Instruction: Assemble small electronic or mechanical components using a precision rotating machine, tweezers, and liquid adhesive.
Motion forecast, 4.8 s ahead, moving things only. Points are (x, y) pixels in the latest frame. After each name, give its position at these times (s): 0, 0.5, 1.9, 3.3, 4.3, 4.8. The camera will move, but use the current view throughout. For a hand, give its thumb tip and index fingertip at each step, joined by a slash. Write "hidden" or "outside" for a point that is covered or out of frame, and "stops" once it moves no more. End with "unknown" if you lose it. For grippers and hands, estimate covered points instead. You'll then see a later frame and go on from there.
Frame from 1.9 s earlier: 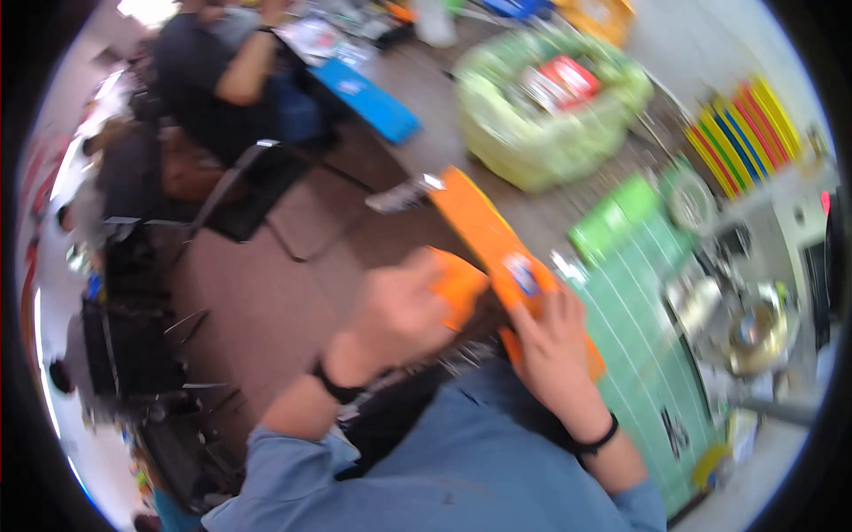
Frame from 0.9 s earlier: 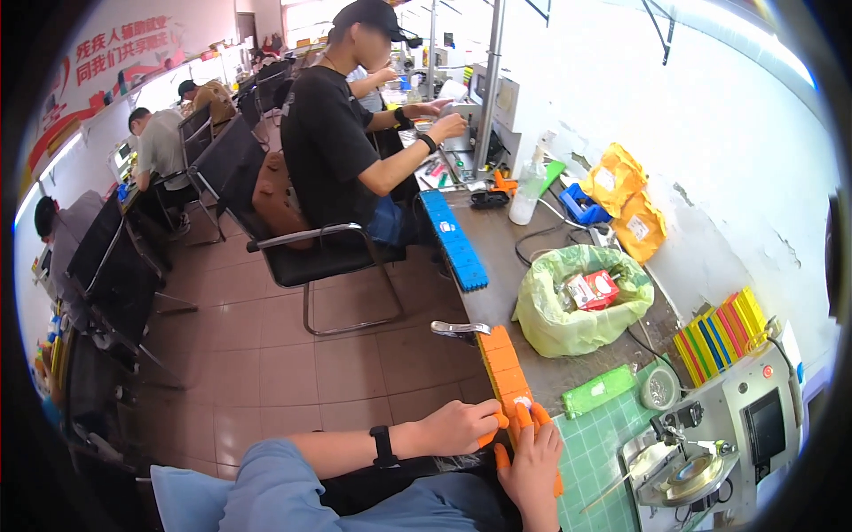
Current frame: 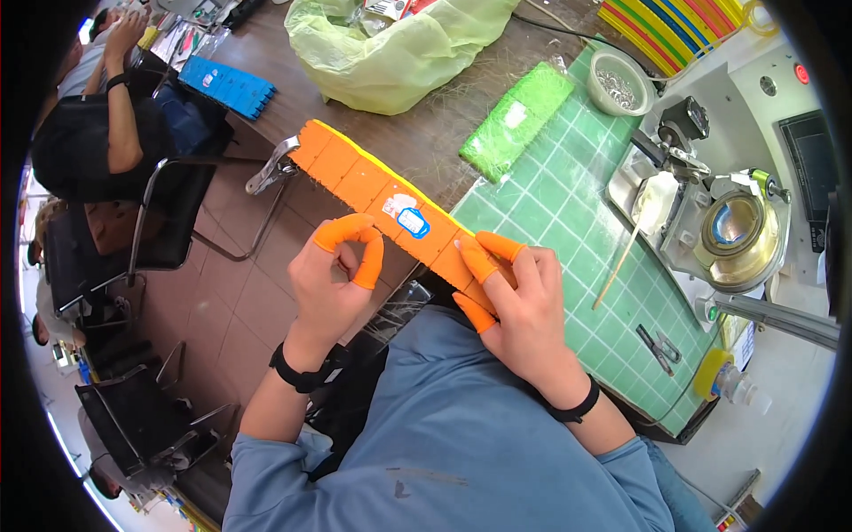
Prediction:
thin wooden stick tool: (619, 262) (619, 262) (619, 262) (619, 262) (618, 261) (643, 264)
left hand: (377, 246)/(369, 224) (379, 244)/(380, 230) outside (664, 443)/(806, 219) (633, 332)/(664, 231) (657, 320)/(676, 199)

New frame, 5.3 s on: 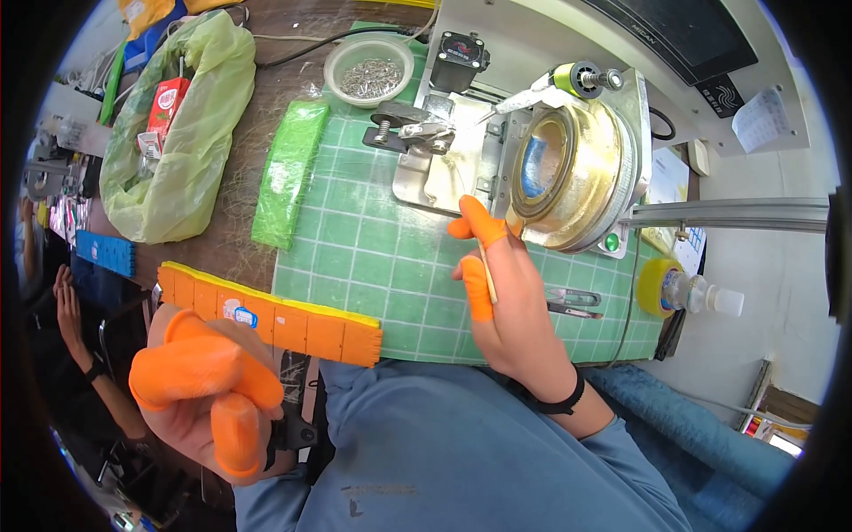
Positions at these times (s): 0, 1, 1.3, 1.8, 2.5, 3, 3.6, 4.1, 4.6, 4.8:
thin wooden stick tool: (481, 246) (490, 252) (487, 230) (495, 255) (484, 225) (487, 226) (487, 226) (482, 226) (483, 231) (482, 234)
left hand: (245, 415)/(212, 346) (283, 394)/(249, 306) (303, 387)/(271, 319) (294, 370)/(270, 306) (302, 363)/(273, 303) (301, 355)/(281, 301) (312, 352)/(288, 282) (407, 257)/(416, 209) (417, 221)/(432, 175) (420, 221)/(429, 174)
right hand: (465, 271)/(470, 205) (477, 275)/(484, 211) (475, 254)/(481, 194) (474, 275)/(481, 213) (467, 253)/(477, 190) (469, 255)/(480, 187) (470, 254)/(481, 187) (469, 256)/(478, 186) (481, 261)/(481, 196) (482, 266)/(481, 200)

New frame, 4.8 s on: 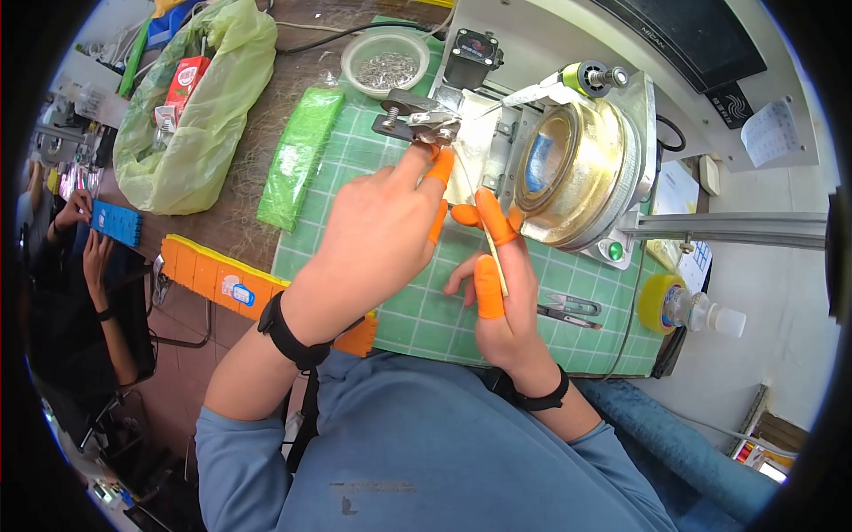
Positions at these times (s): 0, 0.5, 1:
thin wooden stick tool: (486, 233) (493, 241) (472, 243)
left hand: (424, 213)/(437, 167) (432, 216)/(435, 167) (396, 266)/(409, 219)
right hand: (482, 261)/(486, 197) (487, 270)/(493, 204) (447, 281)/(470, 208)

